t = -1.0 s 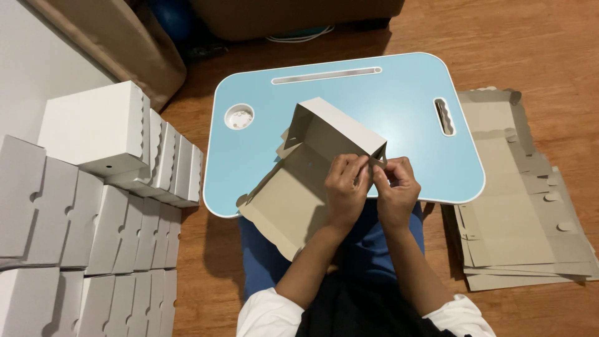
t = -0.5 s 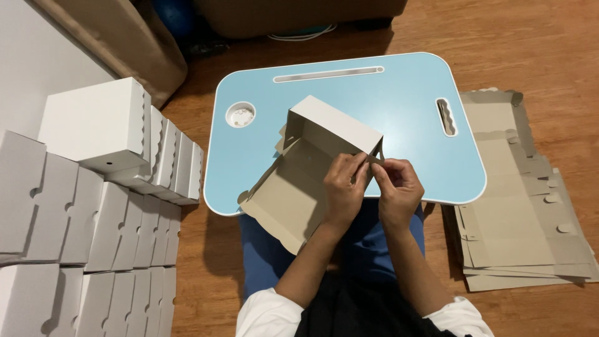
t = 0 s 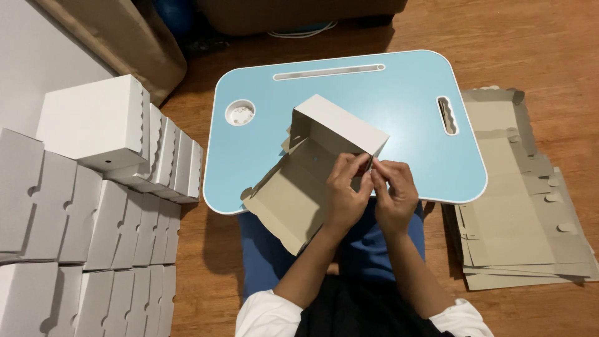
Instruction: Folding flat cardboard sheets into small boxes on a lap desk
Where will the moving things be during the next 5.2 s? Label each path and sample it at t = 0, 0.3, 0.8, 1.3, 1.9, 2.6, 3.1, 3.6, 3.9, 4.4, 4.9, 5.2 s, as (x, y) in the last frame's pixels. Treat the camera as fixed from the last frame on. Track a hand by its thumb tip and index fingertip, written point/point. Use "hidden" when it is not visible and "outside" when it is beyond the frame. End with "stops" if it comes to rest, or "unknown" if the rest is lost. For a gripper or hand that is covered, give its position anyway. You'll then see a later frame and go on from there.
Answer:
white and brown cardboard box with hinged lid: (314, 171) (313, 174) (328, 157) (366, 138) (360, 144) (331, 169) (333, 140) (340, 139) (343, 135) (346, 135) (344, 136) (346, 132)
left hand: (369, 172)/(370, 156) (373, 172)/(380, 164) (396, 205)/(395, 207) (352, 188)/(355, 189) (351, 162)/(361, 153) (351, 147)/(348, 146) (380, 163)/(377, 167) (376, 161)/(376, 160) (376, 160)/(377, 157) (378, 163)/(379, 154) (378, 161)/(380, 153) (372, 159)/(375, 146)
right hand: (374, 170)/(376, 161) (390, 178)/(382, 170) (447, 159)/(443, 150) (412, 101)/(411, 103) (411, 141)/(400, 112) (372, 174)/(374, 162) (394, 167)/(396, 164) (385, 164)/(385, 164) (386, 161)/(385, 162) (386, 158)/(386, 162) (382, 158)/(383, 161) (391, 161)/(389, 159)

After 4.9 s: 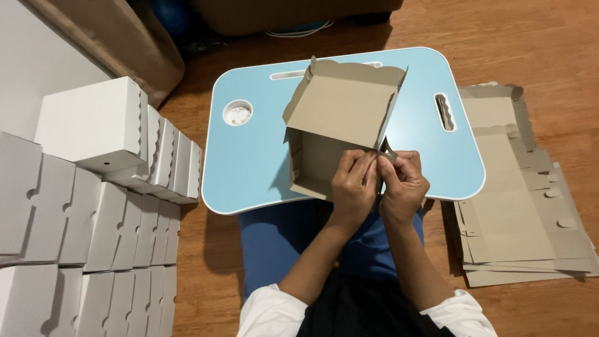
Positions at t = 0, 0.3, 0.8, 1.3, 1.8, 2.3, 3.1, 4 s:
white and brown cardboard box with hinged lid: (341, 135) (343, 131) (348, 135) (367, 136) (388, 153) (375, 153) (322, 160) (314, 159)
left hand: (375, 159)/(376, 151) (368, 157)/(371, 144) (375, 168)/(382, 150) (369, 181)/(392, 170) (379, 197)/(380, 199) (377, 183)/(364, 146) (368, 209)/(368, 196) (348, 154)/(340, 141)
right hand: (379, 156)/(380, 159) (388, 158)/(386, 157) (382, 157)/(386, 154) (411, 162)/(404, 151) (398, 137)/(407, 87) (398, 141)/(395, 136) (381, 225)/(393, 181) (355, 175)/(363, 146)

